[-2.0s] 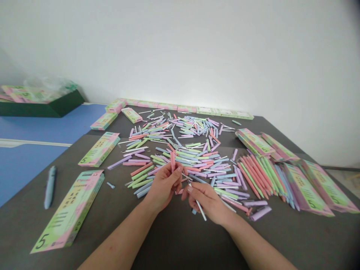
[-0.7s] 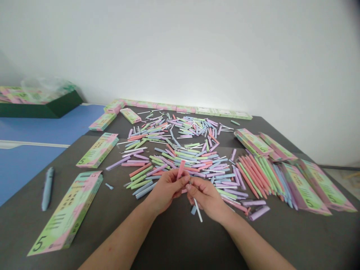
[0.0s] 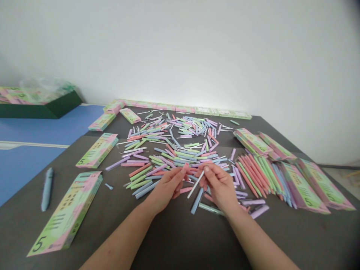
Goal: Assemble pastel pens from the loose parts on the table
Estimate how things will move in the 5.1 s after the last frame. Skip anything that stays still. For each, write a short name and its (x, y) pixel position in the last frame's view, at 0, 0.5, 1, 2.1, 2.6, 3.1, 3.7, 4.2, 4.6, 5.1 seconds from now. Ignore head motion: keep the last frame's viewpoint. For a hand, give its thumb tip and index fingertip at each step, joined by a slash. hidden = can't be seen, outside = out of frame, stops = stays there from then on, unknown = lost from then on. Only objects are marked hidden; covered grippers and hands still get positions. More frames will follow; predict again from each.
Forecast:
pink pen front barrel: (183, 172) (191, 175) (190, 178) (189, 176) (181, 172) (180, 171) (181, 171) (183, 172) (185, 174) (187, 176)
white pen refill: (196, 184) (214, 166) (203, 170) (202, 170) (191, 164) (190, 164) (194, 166) (196, 168) (198, 172) hidden
pink pen rear barrel: (185, 191) (185, 191) (185, 191) (185, 191) (185, 191) (189, 183) (235, 161) (230, 164) (219, 169) (208, 172)
left hand: (187, 170)/(192, 178) (194, 177)/(198, 178) (197, 180)/(201, 179) (194, 178)/(198, 176) (186, 172)/(191, 168) (186, 171)/(189, 167) (186, 173)/(189, 170) (187, 174)/(190, 171) (188, 176)/(191, 173) (188, 178)/(193, 175)
right hand: (205, 168)/(199, 170) (231, 159)/(230, 157) (215, 164)/(209, 163) (216, 163)/(206, 163) (189, 183)/(185, 181) (190, 185)/(189, 186) (229, 165)/(229, 158) (225, 168)/(224, 161) (214, 172)/(213, 167) (204, 177)/(202, 173)

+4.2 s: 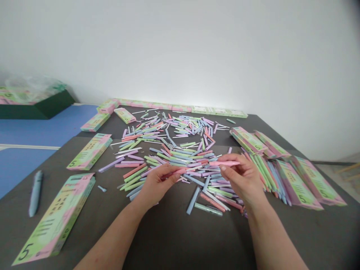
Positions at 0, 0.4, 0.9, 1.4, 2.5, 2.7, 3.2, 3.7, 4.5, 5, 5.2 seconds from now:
pink pen front barrel: (178, 173) (180, 174) (182, 176) (182, 177) (184, 178) (184, 179) stops
pink pen rear barrel: (224, 164) (213, 169) (202, 173) (201, 174) (197, 177) (196, 179) stops
left hand: (182, 174)/(186, 171) (183, 176)/(187, 173) (183, 178)/(188, 175) (183, 179)/(189, 176) (182, 180)/(188, 176) (183, 181)/(188, 177) (186, 185)/(192, 181) (186, 186)/(188, 184) (186, 185)/(187, 181) stops
right hand: (220, 167)/(220, 161) (209, 172)/(208, 167) (199, 177)/(198, 173) (198, 178)/(197, 174) (197, 172)/(198, 186) (196, 173)/(198, 188) (192, 176)/(195, 191) (191, 182)/(192, 186) (195, 174)/(200, 187) (196, 179)/(196, 181) (195, 176)/(200, 187)

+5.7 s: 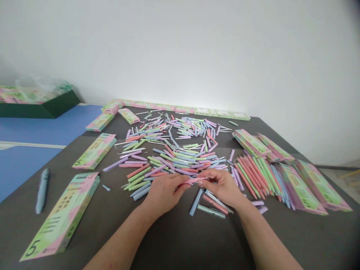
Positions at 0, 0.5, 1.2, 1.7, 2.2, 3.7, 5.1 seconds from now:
pink pen front barrel: (188, 181) (188, 183) (187, 182) (188, 179) (187, 178) (173, 164) (181, 167)
pink pen rear barrel: (200, 178) (197, 181) (198, 180) (199, 176) (198, 177) (193, 169) (191, 177)
left hand: (188, 186)/(189, 182) (188, 187)/(189, 183) (187, 185)/(189, 182) (186, 183)/(187, 182) (185, 182)/(188, 177) (172, 164)/(172, 164) (183, 174)/(178, 156)
right hand: (198, 182)/(196, 181) (198, 178)/(201, 189) (196, 180)/(194, 180) (199, 181)/(197, 174) (199, 176)/(199, 177) (204, 172)/(203, 172) (193, 181)/(191, 181)

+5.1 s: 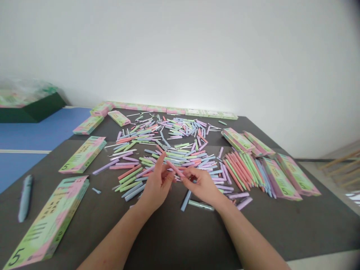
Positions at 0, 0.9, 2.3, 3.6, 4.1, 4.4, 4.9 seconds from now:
left hand: (174, 172)/(168, 155) (174, 170)/(168, 152) (170, 177)/(173, 163) (163, 164)/(161, 163) (163, 164)/(161, 163) (166, 165)/(164, 165) (167, 166)/(165, 166)
right hand: (183, 178)/(181, 179) (238, 164)/(241, 168) (199, 166)/(195, 164) (193, 177)/(185, 177) (182, 182)/(182, 182) (193, 168)/(192, 170) (212, 160)/(211, 159)

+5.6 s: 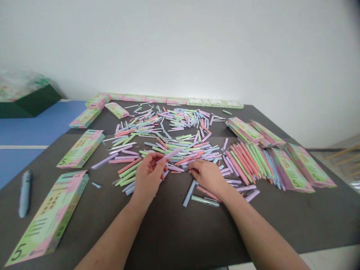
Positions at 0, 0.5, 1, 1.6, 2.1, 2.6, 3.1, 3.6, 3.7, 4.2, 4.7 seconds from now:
lavender pen barrel: (168, 156) (172, 159) (175, 165) hidden hidden hidden hidden hidden hidden hidden hidden
coral pen front barrel: (209, 194) (209, 194) (209, 194) (208, 183) (207, 172) (203, 164) (189, 182) (192, 182) (191, 182) (196, 158) (192, 162)
left hand: (168, 159)/(165, 159) (170, 162)/(168, 162) (167, 169)/(170, 167) (172, 173)/(176, 171) (173, 174)/(174, 175) (178, 170)/(178, 170) (181, 170)/(184, 165) (179, 169)/(187, 161) (180, 169)/(187, 163) (181, 169)/(187, 165) (182, 171)/(180, 170)
right hand: (192, 171)/(188, 170) (199, 165)/(195, 162) (204, 172)/(200, 174) (200, 186)/(203, 187) (204, 160)/(205, 164) (206, 156)/(204, 151) (193, 170)/(188, 162) (195, 176)/(189, 167) (195, 177)/(191, 168) (204, 155)/(208, 150) (200, 157)/(204, 152)

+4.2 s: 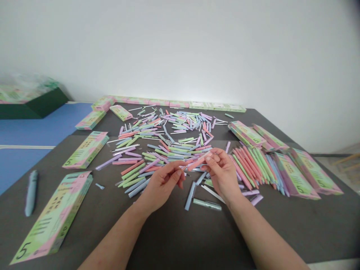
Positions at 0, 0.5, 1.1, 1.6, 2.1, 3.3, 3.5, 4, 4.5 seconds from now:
coral pen front barrel: (199, 161) (194, 165) (191, 167) (183, 171) (176, 167) (157, 156) (152, 155) (155, 156) (164, 159)
left hand: (184, 171)/(190, 168) (185, 174)/(183, 172) (184, 175)/(181, 176) (181, 171)/(179, 170) (178, 169)/(180, 171) (163, 158)/(165, 164) (159, 156)/(162, 162) (161, 157)/(164, 164) (169, 161)/(169, 168)
right hand: (206, 158)/(210, 153) (203, 160)/(207, 155) (199, 163)/(199, 158) (190, 168)/(187, 168) (192, 165)/(188, 168) (199, 161)/(196, 158) (201, 162)/(197, 160) stops

